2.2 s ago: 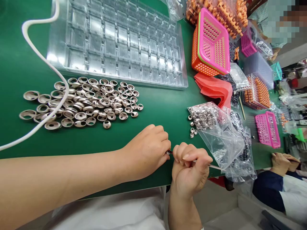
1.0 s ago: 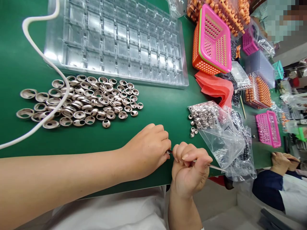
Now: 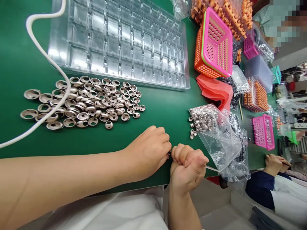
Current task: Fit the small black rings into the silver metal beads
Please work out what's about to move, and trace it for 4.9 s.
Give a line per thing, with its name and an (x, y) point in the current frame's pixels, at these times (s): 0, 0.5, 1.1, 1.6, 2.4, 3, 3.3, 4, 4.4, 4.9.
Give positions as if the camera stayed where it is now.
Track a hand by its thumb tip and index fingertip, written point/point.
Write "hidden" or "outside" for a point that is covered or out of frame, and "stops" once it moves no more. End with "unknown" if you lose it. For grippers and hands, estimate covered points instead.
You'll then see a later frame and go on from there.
metal tweezers: (207, 167) (209, 169) (207, 170) (197, 160) (213, 169) (210, 167) (204, 174) (209, 168) (209, 167) (204, 166)
right hand: (207, 157)/(188, 168) (211, 160)/(190, 169) (205, 158)/(187, 169) (217, 156)/(196, 167) (212, 159)/(193, 170) (205, 156)/(190, 167) (194, 158)/(183, 169) (205, 156)/(189, 169) (203, 155)/(189, 168) (197, 153)/(185, 166)

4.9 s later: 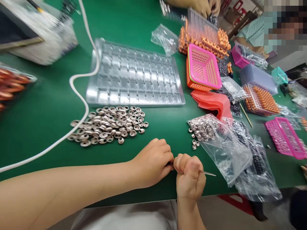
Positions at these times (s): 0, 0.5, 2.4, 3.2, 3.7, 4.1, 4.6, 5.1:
metal tweezers: (205, 172) (250, 212) hidden hidden hidden hidden hidden hidden
clear bag of silver beads: (219, 143) (219, 143) (219, 142) (214, 118) (207, 118) (212, 121) (214, 120) (217, 116)
left hand: (171, 165)/(170, 166) (137, 143)/(139, 144) unknown
right hand: (196, 160)/(187, 175) (244, 197)/(222, 204) (224, 129)/(228, 134) (228, 117)/(225, 122) (226, 114)/(223, 119) (243, 117)/(236, 126) (246, 117)/(235, 120) (224, 151)/(215, 144)

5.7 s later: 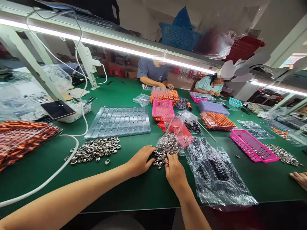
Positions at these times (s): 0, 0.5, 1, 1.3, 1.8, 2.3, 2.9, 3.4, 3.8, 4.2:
metal tweezers: hidden hidden (179, 191) (175, 187) (171, 181) (159, 172) (159, 177) (161, 176) (159, 177) (158, 176)
left hand: (152, 159)/(157, 150) (149, 160)/(153, 153) (153, 169)/(153, 164) (153, 166)/(153, 164) (131, 173)/(131, 174) (133, 179)/(133, 179) stops
right hand: (168, 162)/(165, 156) (169, 160)/(166, 152) (172, 180)/(169, 177) (169, 178)/(164, 176) (167, 175)/(161, 171) (159, 170)/(162, 159) (162, 172)/(165, 158) (160, 173)/(157, 162) (153, 175)/(151, 168) (151, 176)/(150, 171)

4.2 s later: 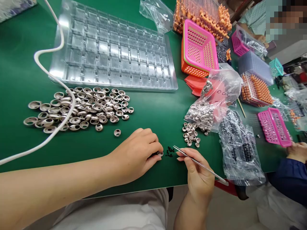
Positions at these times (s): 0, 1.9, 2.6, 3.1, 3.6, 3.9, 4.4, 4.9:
metal tweezers: (200, 164) hidden hidden (204, 169) (199, 166) stops

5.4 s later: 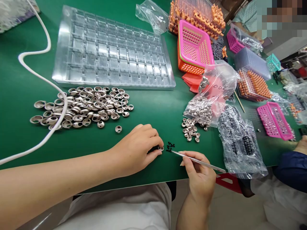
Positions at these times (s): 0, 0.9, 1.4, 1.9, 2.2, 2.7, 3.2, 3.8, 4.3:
metal tweezers: (198, 161) (200, 166) (196, 166) (196, 166) (196, 166) (195, 167) (195, 168) (197, 167) (198, 166)
right hand: (184, 156)/(183, 154) (183, 160)/(184, 156) stops

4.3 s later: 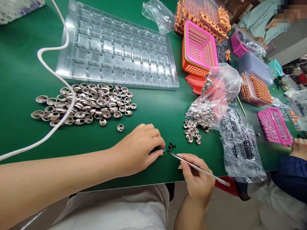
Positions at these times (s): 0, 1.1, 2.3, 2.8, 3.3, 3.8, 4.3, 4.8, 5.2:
metal tweezers: (199, 169) (198, 169) (198, 168) (197, 168) (199, 170) (192, 167) (192, 167) (190, 168) (190, 169)
right hand: (183, 162)/(183, 158) (183, 162)/(183, 159) (182, 161)/(182, 157) (182, 161)/(182, 156) (183, 162)/(184, 158) (176, 161)/(175, 157) stops

